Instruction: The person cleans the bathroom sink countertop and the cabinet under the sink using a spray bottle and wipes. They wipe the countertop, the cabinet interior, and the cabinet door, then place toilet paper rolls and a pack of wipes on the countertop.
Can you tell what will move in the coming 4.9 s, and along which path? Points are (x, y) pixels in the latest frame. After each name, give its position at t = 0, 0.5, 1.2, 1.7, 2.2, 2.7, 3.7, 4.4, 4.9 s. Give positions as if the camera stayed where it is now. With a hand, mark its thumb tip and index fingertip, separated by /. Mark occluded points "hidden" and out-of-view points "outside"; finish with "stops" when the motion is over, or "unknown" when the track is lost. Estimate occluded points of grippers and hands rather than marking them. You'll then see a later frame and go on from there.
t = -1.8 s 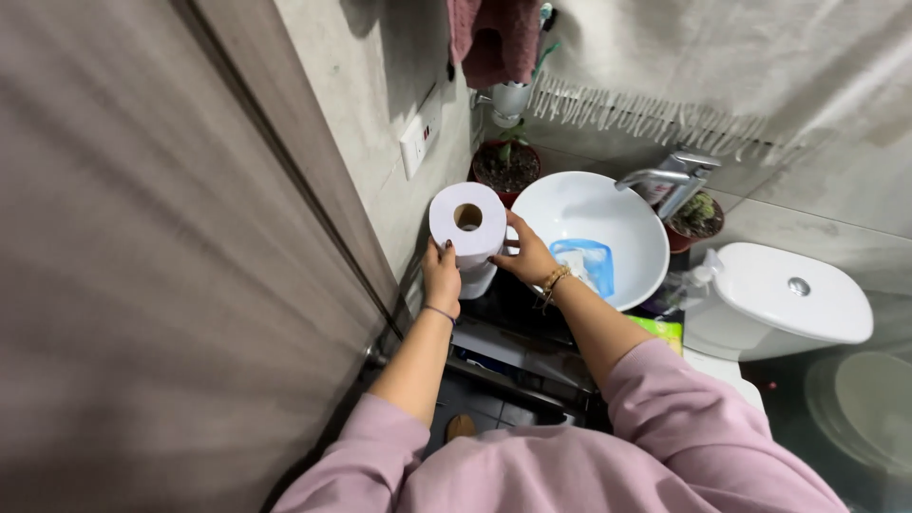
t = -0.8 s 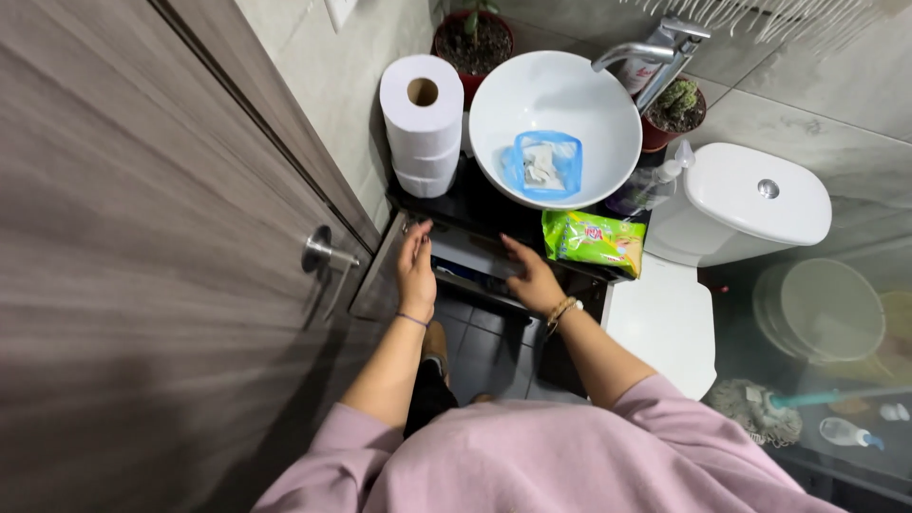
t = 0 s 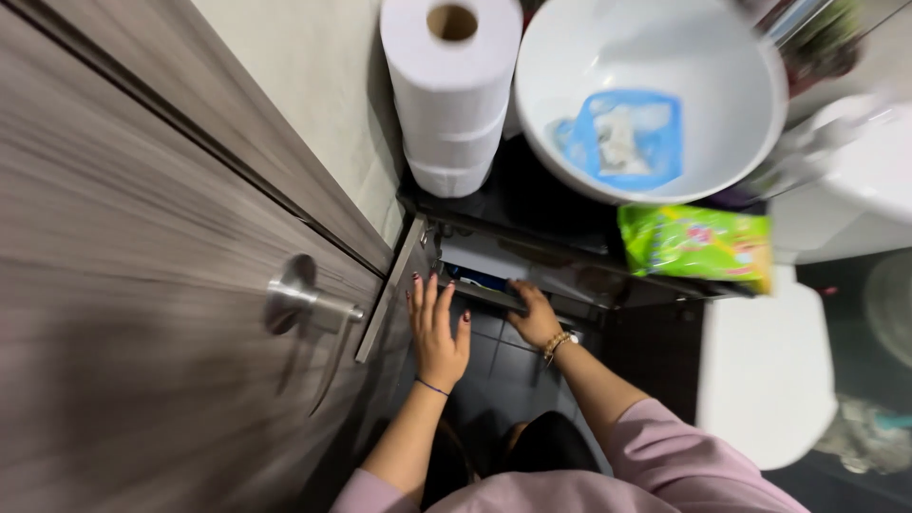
white toilet paper roll: hidden (493, 211) (488, 213) (491, 299) (568, 407) (584, 243) (433, 33) (484, 15) (484, 15)
left hand: (465, 312)/(451, 282) (457, 299)/(446, 274) (449, 302)/(441, 279) (468, 331)/(438, 293) (531, 385)/(489, 336) (527, 254)/(458, 231) (341, 93)/(356, 101) (483, 276)/(459, 240) (543, 371)/(515, 329)
right hand: (508, 314)/(509, 278) (487, 273)/(481, 258) (499, 227)/(500, 211) (501, 339)/(497, 333) (616, 504)/(589, 489) (621, 315)/(691, 196) (507, 90)/outside (662, 314)/(682, 228) (722, 402)/(757, 348)

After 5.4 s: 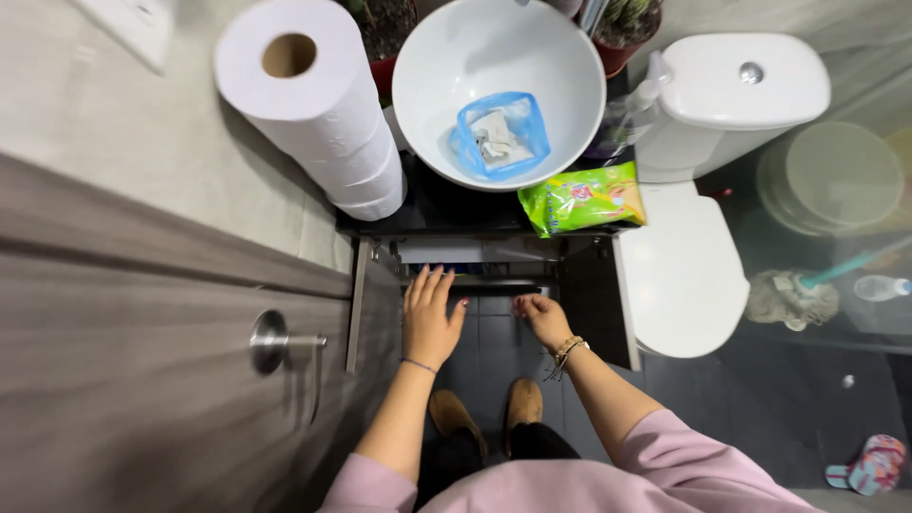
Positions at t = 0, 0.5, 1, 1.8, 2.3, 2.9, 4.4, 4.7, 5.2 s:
green pack of wipes: (583, 200) (583, 200) (583, 200) (583, 200) (583, 200) (575, 189) (757, 47) (799, 38) (799, 38)
beige soap pump bottle: hidden (512, 242) (511, 251) (478, 282) (462, 258) (537, 180) (821, 48) (799, 67) (790, 85)
purple pump bottle: (621, 125) (621, 125) (621, 125) (621, 125) (621, 125) (621, 125) (621, 125) (621, 125) (644, 65)
left hand: (460, 299)/(454, 279) (444, 238)/(442, 214) (460, 293)/(446, 272) (469, 301)/(454, 272) (471, 287)/(454, 264) (500, 272)/(472, 229) (685, 139)/(663, 92) (679, 150)/(669, 103) (725, 136)/(648, 123)
right hand: (519, 295)/(516, 309) (479, 266)/(477, 262) (505, 246)/(539, 240) (476, 275)/(492, 256) (472, 286)/(472, 256) (558, 204)/(550, 225) (789, 38)/(766, 58) (747, 76)/(762, 30) (701, 71)/(710, 22)

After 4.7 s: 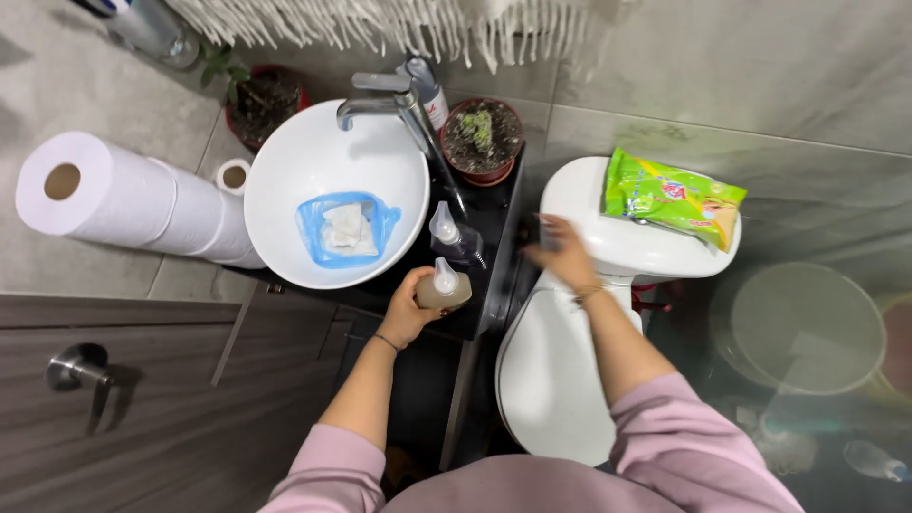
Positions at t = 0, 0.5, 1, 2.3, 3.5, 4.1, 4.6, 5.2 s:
beige soap pump bottle: (443, 289) (450, 301) (463, 235) (436, 237) stops
purple pump bottle: (455, 239) (475, 219) (478, 191) (478, 191) hidden hidden hidden hidden
small brown bottle: (300, 325) (300, 325) (300, 325) (300, 325) (300, 325) (319, 305) (289, 371) (380, 361)
left hand: (444, 314)/(439, 272) (480, 309)/(416, 287) (492, 243)/(441, 224) (256, 385)/(254, 369) (322, 363)/(309, 353) (330, 356)/(319, 344) (332, 359)/(319, 345) (358, 342)/(358, 338)
right hand: (527, 253)/(542, 216) (472, 248)/(482, 208) (527, 279)/(540, 253) (312, 412)/(322, 380) (341, 299)/(350, 276) (348, 289)/(355, 276) (328, 357)/(335, 339) (405, 328)/(426, 315)

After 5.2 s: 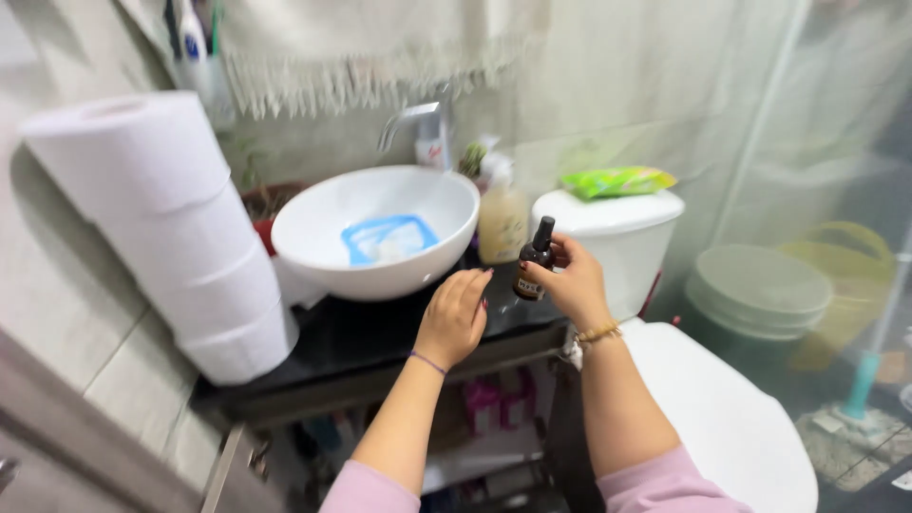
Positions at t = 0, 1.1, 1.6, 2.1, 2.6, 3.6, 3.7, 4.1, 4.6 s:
tall brown spray bottle with black trigger: (314, 462) (314, 462) (314, 462) (318, 442) (366, 472) (503, 210) (503, 209) (511, 210) (511, 210)
left hand: (481, 303)/(489, 271) (413, 386)/(402, 365) outside/(307, 502) outside outside/(362, 493) (450, 301)/(406, 265) stops
right hand: (526, 267)/(541, 245) (421, 366)/(419, 339) (349, 478)/(349, 440) (318, 456)/(328, 430) (372, 490)/(370, 462) (493, 223)/(510, 203) (497, 224)/(511, 207) (497, 228)/(516, 203) (504, 262)/(532, 204)

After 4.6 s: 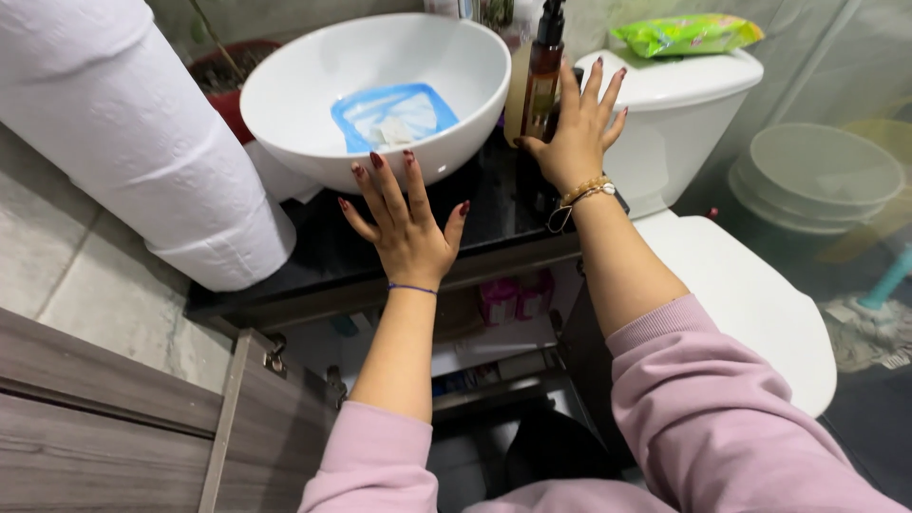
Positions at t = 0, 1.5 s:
left hand: (462, 201)/(406, 160) (455, 282)/(439, 248)
right hand: (523, 149)/(561, 68) (501, 323)/(512, 306)

